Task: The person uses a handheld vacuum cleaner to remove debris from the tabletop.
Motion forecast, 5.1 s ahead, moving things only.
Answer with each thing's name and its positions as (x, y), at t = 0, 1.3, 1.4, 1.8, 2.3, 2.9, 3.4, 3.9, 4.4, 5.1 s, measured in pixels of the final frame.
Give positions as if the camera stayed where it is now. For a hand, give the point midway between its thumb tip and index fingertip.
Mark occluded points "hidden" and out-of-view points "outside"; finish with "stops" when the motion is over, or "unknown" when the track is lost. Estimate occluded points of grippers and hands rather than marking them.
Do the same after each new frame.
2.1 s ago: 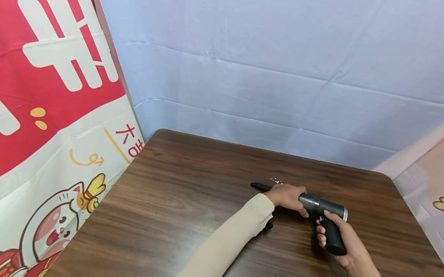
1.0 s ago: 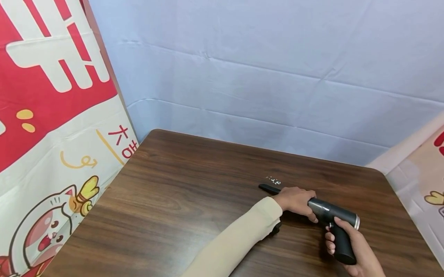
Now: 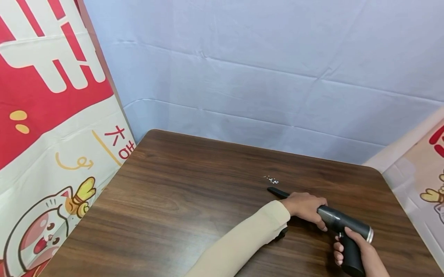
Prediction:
black handheld vacuum cleaner: (335, 220) (338, 220) (337, 220) (337, 218) (336, 217) (333, 213) (329, 210) (325, 205) (322, 203) (331, 216)
left hand: (331, 221) (334, 221) (334, 220) (334, 218) (334, 218) (331, 214) (327, 211) (324, 206) (321, 204) (329, 218)
right hand: (342, 231) (346, 231) (345, 231) (345, 228) (345, 226) (341, 222) (337, 218) (334, 211) (332, 209) (339, 226)

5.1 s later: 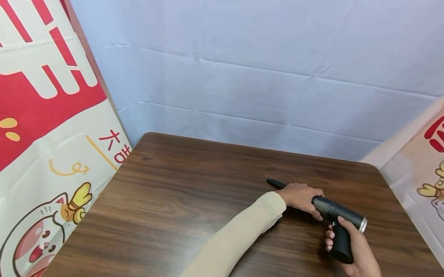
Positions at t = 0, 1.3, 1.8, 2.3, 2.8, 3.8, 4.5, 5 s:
black handheld vacuum cleaner: (329, 209) (319, 202) (316, 202) (309, 199) (302, 196) (292, 190) stops
left hand: (327, 211) (318, 203) (314, 202) (308, 200) (301, 197) (291, 189) (288, 186) (288, 186)
right hand: (337, 219) (328, 209) (324, 209) (316, 209) (310, 212) (304, 210) (308, 203) (305, 207)

